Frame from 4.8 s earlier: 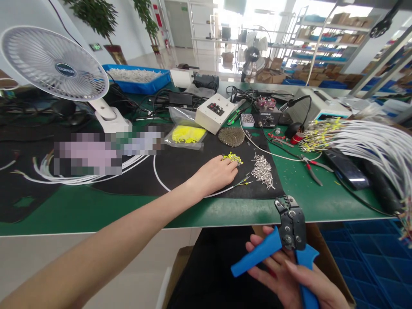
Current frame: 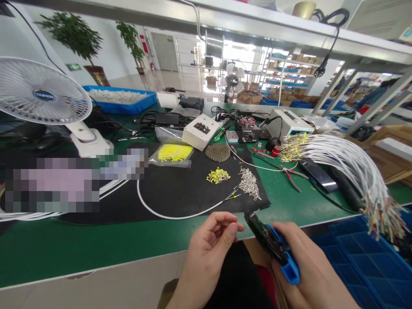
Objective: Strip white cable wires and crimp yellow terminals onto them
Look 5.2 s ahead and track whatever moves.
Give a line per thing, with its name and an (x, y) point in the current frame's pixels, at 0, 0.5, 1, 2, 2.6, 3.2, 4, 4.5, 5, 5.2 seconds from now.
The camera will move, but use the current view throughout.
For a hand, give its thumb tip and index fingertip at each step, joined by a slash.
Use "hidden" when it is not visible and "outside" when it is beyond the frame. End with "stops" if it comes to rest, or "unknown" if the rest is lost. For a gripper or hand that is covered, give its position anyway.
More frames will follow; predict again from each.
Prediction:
blue-handled crimping tool: (277, 246) (276, 235) (272, 197) (264, 190) (259, 206) (256, 212) (240, 232) (242, 231) (246, 223) (247, 217)
white multi-core cable: (177, 218) (177, 218) (176, 217) (184, 224) (179, 212) (178, 213) (162, 223) (166, 223) stops
yellow crimp terminal: hidden (250, 208) (263, 167) (257, 162) (247, 178) (242, 182) (226, 203) (228, 201) (229, 199) (231, 193)
left hand: (237, 222)/(237, 220) (222, 214)/(222, 211) (226, 197)/(227, 199) (238, 199)/(240, 200) (236, 183)/(238, 180) (235, 185)/(238, 185) (217, 208)/(219, 209) (220, 207)/(223, 207) (223, 202)/(227, 203) (227, 195)/(232, 195)
right hand: (283, 265)/(267, 231) (273, 241)/(266, 222) (261, 205)/(269, 198) (249, 203)/(250, 205) (247, 214)/(245, 210) (245, 217)/(252, 212) (244, 245)/(239, 211) (242, 235)/(237, 217) (239, 228)/(238, 221) (236, 218)/(239, 223)

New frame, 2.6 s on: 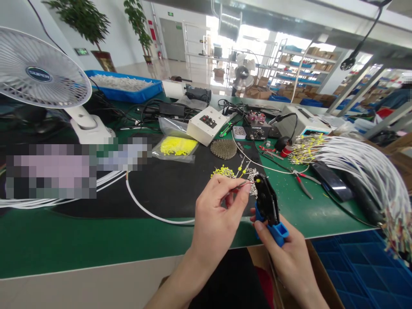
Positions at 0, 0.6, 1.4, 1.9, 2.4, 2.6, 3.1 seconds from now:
blue-handled crimping tool: (270, 215) (266, 221) (246, 242) (249, 240) (253, 231) (254, 224) (263, 234)
white multi-core cable: (180, 223) (178, 225) (159, 235) (163, 236) (164, 236) (165, 235) (165, 245)
yellow crimp terminal: (258, 181) (252, 185) (233, 209) (236, 207) (236, 204) (240, 197) (244, 197)
left hand: (248, 189)/(250, 185) (247, 191)/(250, 190) (224, 217)/(227, 217) (228, 216)/(232, 216) (232, 210)/(237, 211) (237, 202)/(243, 203) (241, 205)/(246, 204)
right hand: (256, 223)/(253, 217) (254, 226)/(261, 220) (250, 255)/(247, 218) (248, 245)/(245, 225) (245, 235)/(244, 228) (242, 224)/(246, 229) (251, 244)/(245, 227)

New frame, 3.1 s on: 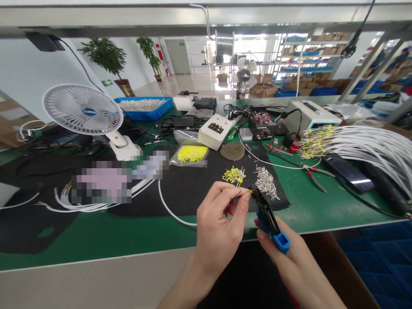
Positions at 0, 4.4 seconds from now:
blue-handled crimping tool: (270, 223) (306, 273)
left hand: (247, 197)/(251, 196) (259, 217)/(263, 218)
right hand: (259, 232)/(255, 219) (299, 303)/(279, 267)

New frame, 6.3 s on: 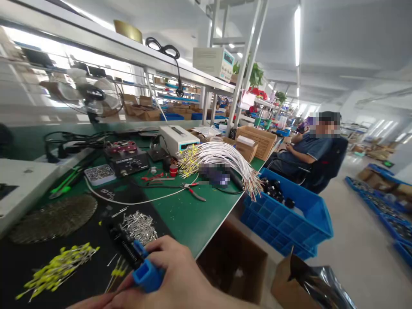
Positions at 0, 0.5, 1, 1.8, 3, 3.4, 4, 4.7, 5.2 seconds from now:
blue-handled crimping tool: (134, 257) (136, 252) (145, 267) (136, 292) outside outside outside outside outside
yellow crimp terminal: hidden hidden (117, 236) (111, 251) outside outside outside outside outside
right hand: outside/(121, 285) outside/(126, 284) (126, 301)/(140, 307) outside/(130, 286) outside outside outside outside outside

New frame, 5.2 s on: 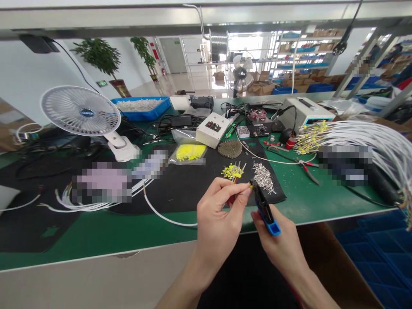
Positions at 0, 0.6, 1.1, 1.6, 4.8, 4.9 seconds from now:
blue-handled crimping tool: (266, 213) (310, 230) (315, 240) (306, 245) hidden (297, 256)
white multi-core cable: (188, 225) (194, 225) (201, 223) stops
yellow crimp terminal: (252, 186) (261, 192) (260, 195) (260, 195) hidden hidden
left hand: (249, 192)/(253, 186) (256, 194)/(260, 194) (229, 180)/(231, 178) (221, 175)/(221, 176) (246, 214)/(248, 214) (242, 214)/(244, 214)
right hand: (255, 215)/(257, 216) (305, 238)/(284, 226) (308, 242)/(290, 232) (303, 253)/(284, 240) unknown

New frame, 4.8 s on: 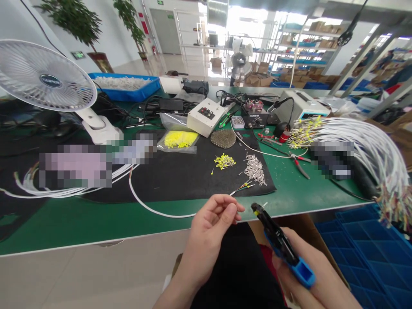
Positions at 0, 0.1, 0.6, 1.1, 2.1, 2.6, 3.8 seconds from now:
blue-handled crimping tool: hidden (284, 247) (283, 244) (291, 195) (275, 185) (277, 187) (255, 207)
white multi-core cable: (175, 216) (175, 216) (175, 216) (177, 215) (186, 205) (193, 202) (184, 220)
yellow crimp terminal: hidden (254, 217) (269, 186) (281, 161) (265, 157) (265, 159) (240, 180)
left hand: (235, 205)/(237, 205) (231, 205)/(233, 204) (231, 208)/(233, 208) (239, 191)/(240, 188) (246, 170)/(248, 169) (255, 163)/(254, 162) (234, 185)/(237, 180)

